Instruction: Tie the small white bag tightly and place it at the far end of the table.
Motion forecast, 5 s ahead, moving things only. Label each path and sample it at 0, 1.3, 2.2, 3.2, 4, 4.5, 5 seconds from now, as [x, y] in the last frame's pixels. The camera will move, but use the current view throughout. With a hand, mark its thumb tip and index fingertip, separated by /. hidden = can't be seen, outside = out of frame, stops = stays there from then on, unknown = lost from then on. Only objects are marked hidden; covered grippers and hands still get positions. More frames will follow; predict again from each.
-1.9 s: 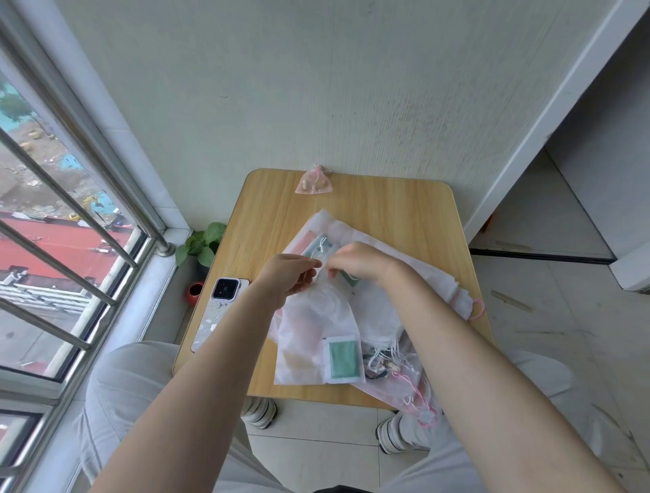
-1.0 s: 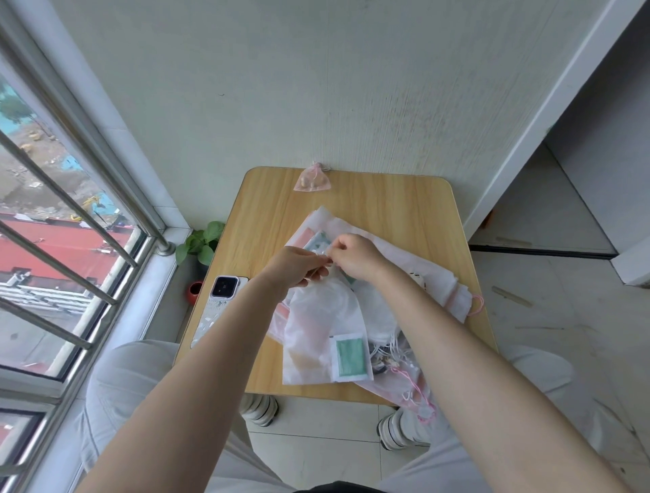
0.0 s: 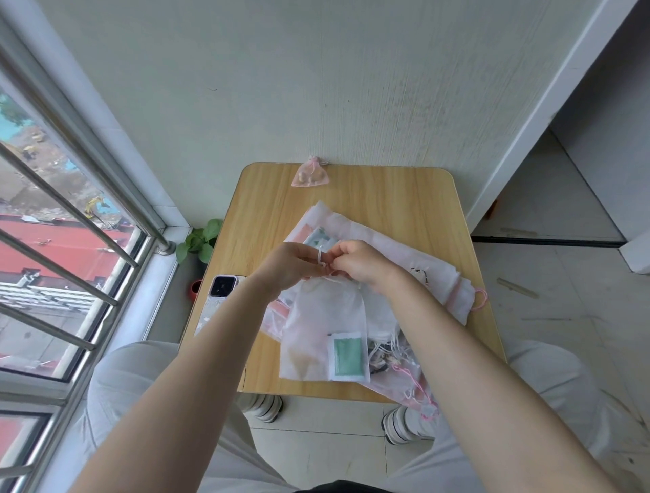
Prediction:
left hand: [330, 273]/[329, 268] [313, 260]/[310, 266] [292, 263]/[293, 270] [318, 257]/[327, 263] [315, 260]/[319, 269] [316, 258]/[325, 268] [314, 259]/[318, 270]
right hand: [332, 266]/[326, 265] [348, 240]/[334, 237] [324, 277]/[336, 280] [325, 270]/[332, 271] [319, 252]/[330, 261] [322, 240]/[316, 221] [325, 262]/[324, 261]

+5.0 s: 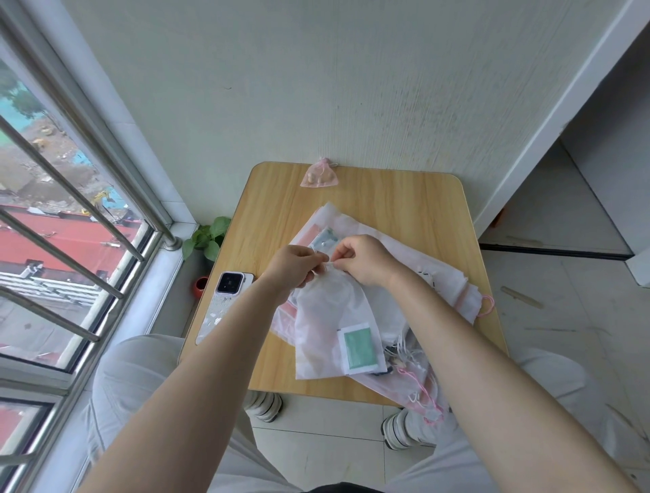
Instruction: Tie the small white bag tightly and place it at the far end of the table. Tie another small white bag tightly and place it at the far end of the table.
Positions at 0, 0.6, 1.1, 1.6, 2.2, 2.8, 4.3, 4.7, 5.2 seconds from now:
small white drawstring bag with green label: [336, 325] [313, 334] [322, 328] [321, 324] [319, 324] [319, 323] [332, 172] [330, 178] [330, 178]
left hand: [322, 259]/[326, 269] [333, 260]/[319, 258] [336, 267]/[320, 255] [324, 263]/[320, 257] [336, 265]/[331, 259] [322, 256]/[324, 273] [313, 173]/[305, 183] [334, 208]/[336, 210] [341, 246]/[331, 239]
right hand: [333, 262]/[333, 261] [334, 272]/[341, 262] [330, 262]/[332, 260] [333, 256]/[330, 266] [337, 260]/[336, 267] [347, 259]/[345, 266] [361, 180]/[370, 176] [362, 215]/[361, 221] [397, 277]/[403, 274]

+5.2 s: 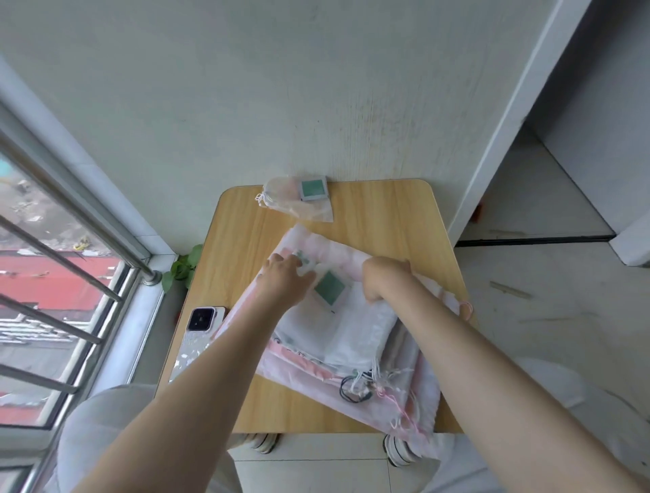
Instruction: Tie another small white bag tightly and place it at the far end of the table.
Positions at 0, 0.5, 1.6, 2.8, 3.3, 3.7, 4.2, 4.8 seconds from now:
small white drawstring bag with green label: [343, 316] [339, 316] [323, 312] [313, 326] [327, 336] [296, 354] [287, 357] [307, 350]
stack of pink and white bags: [350, 330] [348, 320] [340, 311] stops
left hand: [310, 269]/[300, 262] [268, 267]/[257, 264] [308, 269]/[306, 266] [257, 275]/[254, 266] [241, 288]/[244, 283] [246, 285]/[249, 290] [280, 241]/[282, 233] [305, 292]/[303, 299]
right hand: [370, 294]/[376, 290] [369, 308]/[369, 300] [309, 257]/[298, 254] [333, 248]/[341, 265] [346, 248]/[346, 250] [335, 261]/[324, 270] [270, 291]/[278, 294] [305, 252]/[301, 259]

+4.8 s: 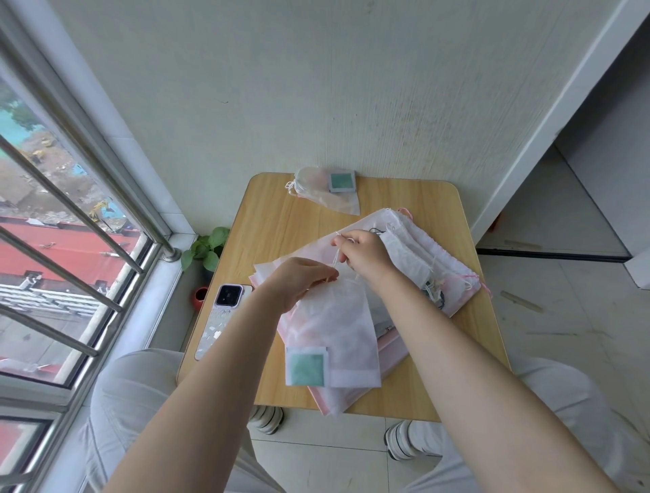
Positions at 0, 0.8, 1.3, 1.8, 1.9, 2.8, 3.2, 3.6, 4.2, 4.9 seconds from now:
small white drawstring bag with green label: [332, 333] [344, 338] [346, 341] [347, 344] [348, 344] [354, 332] [354, 331] [355, 331] [356, 332] [328, 335]
left hand: [338, 276]/[332, 284] [332, 275]/[330, 280] [330, 281]/[329, 286] [349, 282]/[344, 290] [349, 280]/[342, 289] [326, 277]/[328, 280] [329, 284]/[331, 278] [333, 280]/[334, 274] [329, 281]/[323, 272] [337, 276]/[330, 271]
right hand: [339, 238]/[334, 246] [325, 282]/[330, 285] [336, 256]/[338, 256] [331, 239]/[327, 228] [322, 234]/[328, 210] [331, 277]/[336, 278] [332, 266]/[340, 273] [333, 273]/[330, 274] [330, 271]/[337, 281] [341, 279]/[340, 277]

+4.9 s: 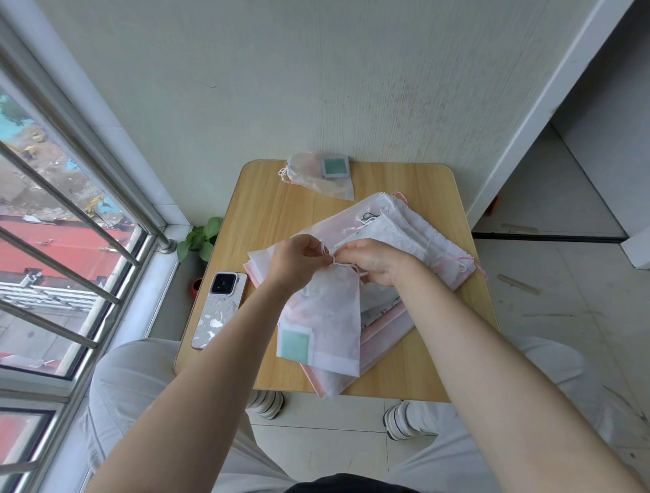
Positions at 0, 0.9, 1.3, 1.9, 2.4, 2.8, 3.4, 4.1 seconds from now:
small white drawstring bag with green label: [323, 319] [317, 326] [321, 320] [347, 321] [351, 323] [353, 315] [345, 311] [350, 323]
left hand: [330, 261]/[324, 256] [319, 256]/[322, 261] [307, 266]/[307, 270] [309, 267]/[311, 271] [320, 267]/[327, 260] [335, 247]/[321, 260] [325, 249]/[333, 253] [336, 262]/[338, 269]
right hand: [335, 264]/[334, 262] [362, 231]/[349, 234] [354, 236]/[345, 240] [329, 259]/[317, 262] [327, 250]/[322, 246] [340, 235]/[330, 233] [348, 245]/[333, 244] [346, 225]/[333, 207]

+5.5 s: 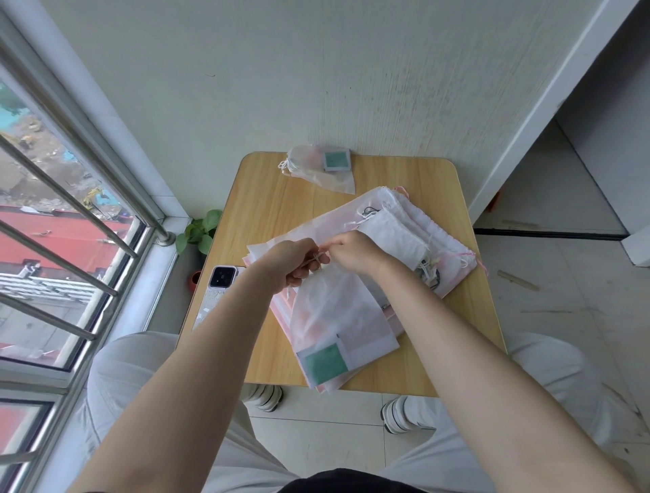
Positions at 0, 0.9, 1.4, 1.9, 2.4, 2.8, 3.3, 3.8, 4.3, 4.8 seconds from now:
small white drawstring bag with green label: [341, 322] [342, 321] [338, 320] [326, 318] [323, 319] [321, 323] [316, 322] [309, 315] [306, 319] [303, 318]
left hand: [312, 252]/[324, 264] [320, 255]/[322, 269] [327, 252]/[321, 255] [327, 248]/[317, 259] [322, 262]/[322, 257] [316, 265]/[316, 262] [315, 266]/[310, 259] [322, 260]/[309, 251] [325, 261]/[315, 261] [300, 270]/[289, 277]
right hand: [328, 250]/[323, 261] [332, 260]/[331, 260] [324, 266]/[330, 255] [325, 261]/[333, 254] [327, 255]/[324, 255] [327, 257]/[320, 258] [318, 257]/[315, 257] [323, 259]/[318, 267] [317, 264]/[313, 265] [341, 255]/[341, 257]

